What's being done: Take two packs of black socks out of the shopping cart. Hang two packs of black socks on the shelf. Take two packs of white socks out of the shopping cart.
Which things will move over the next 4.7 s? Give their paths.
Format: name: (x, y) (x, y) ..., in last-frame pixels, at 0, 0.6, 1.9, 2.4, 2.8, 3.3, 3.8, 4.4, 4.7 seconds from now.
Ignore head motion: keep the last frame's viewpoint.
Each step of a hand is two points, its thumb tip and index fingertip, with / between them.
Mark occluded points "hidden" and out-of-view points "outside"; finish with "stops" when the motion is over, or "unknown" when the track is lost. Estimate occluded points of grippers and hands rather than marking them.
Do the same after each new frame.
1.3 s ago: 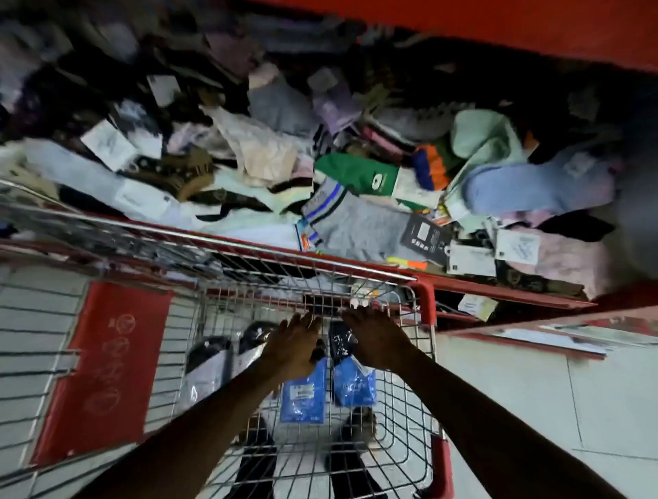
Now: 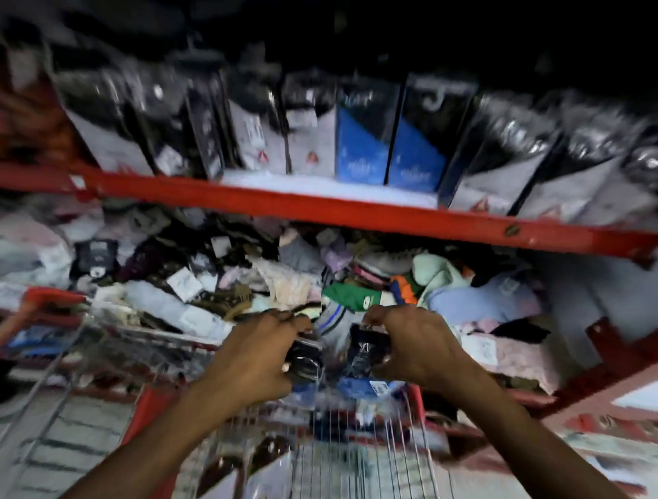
blue and black Jockey sock pack: (303, 370) (348, 130) (364, 157) stops
blue and black Jockey sock pack: (368, 362) (432, 133) (437, 161) stops
white and black Reebok sock pack: (220, 479) (220, 479) (220, 479) (220, 479) (220, 479) outside outside (194, 432) (151, 327)
white and black Reebok sock pack: (270, 470) (270, 470) (270, 470) (270, 470) (270, 470) (272, 485) outside (250, 412) (245, 294)
left hand: (296, 376)/(317, 325) (343, 109)/(376, 50) (374, 131)/(392, 59) (298, 274)/(288, 220) (221, 453)/(226, 406) (215, 481)/(238, 437) outside/(218, 482) (188, 446)/(208, 411) (166, 332)/(192, 268)
right hand: (366, 367)/(365, 327) (451, 96)/(441, 44) (420, 111)/(433, 59) (349, 254)/(358, 199) (273, 436)/(263, 396) (260, 465)/(270, 422) (251, 498)/(265, 452) (243, 415)/(254, 372) (244, 303)/(249, 236)

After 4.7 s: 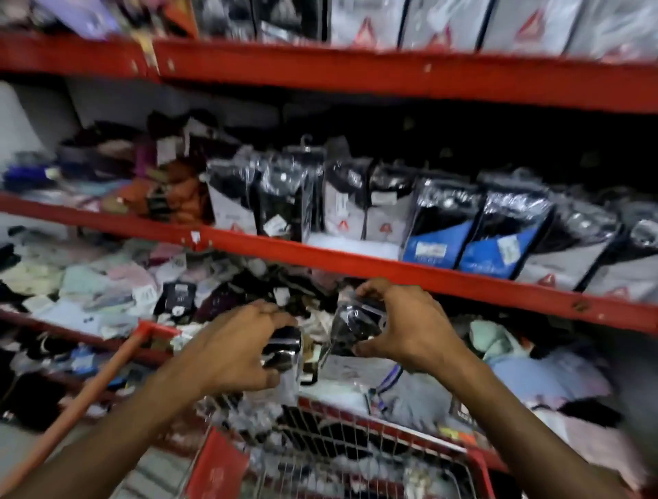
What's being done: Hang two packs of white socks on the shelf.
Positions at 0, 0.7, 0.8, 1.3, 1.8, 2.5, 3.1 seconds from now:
white and black Reebok sock pack: (278, 365) (321, 197) (323, 192) (336, 186) (334, 205) stops
white and black Reebok sock pack: (353, 345) (386, 188) (389, 194) (385, 217) stops
left hand: (285, 372)/(303, 317) (336, 196)/(348, 147) (338, 193)/(350, 146) (355, 184)/(361, 149) (342, 204)/(355, 163) (326, 191)/(357, 162) (363, 203)/(369, 170)
right hand: (353, 352)/(356, 295) (376, 183)/(380, 136) (376, 189)/(378, 145) (377, 211)/(384, 179) (377, 193)/(383, 165) (392, 195)/(383, 163) (418, 207)/(436, 172)

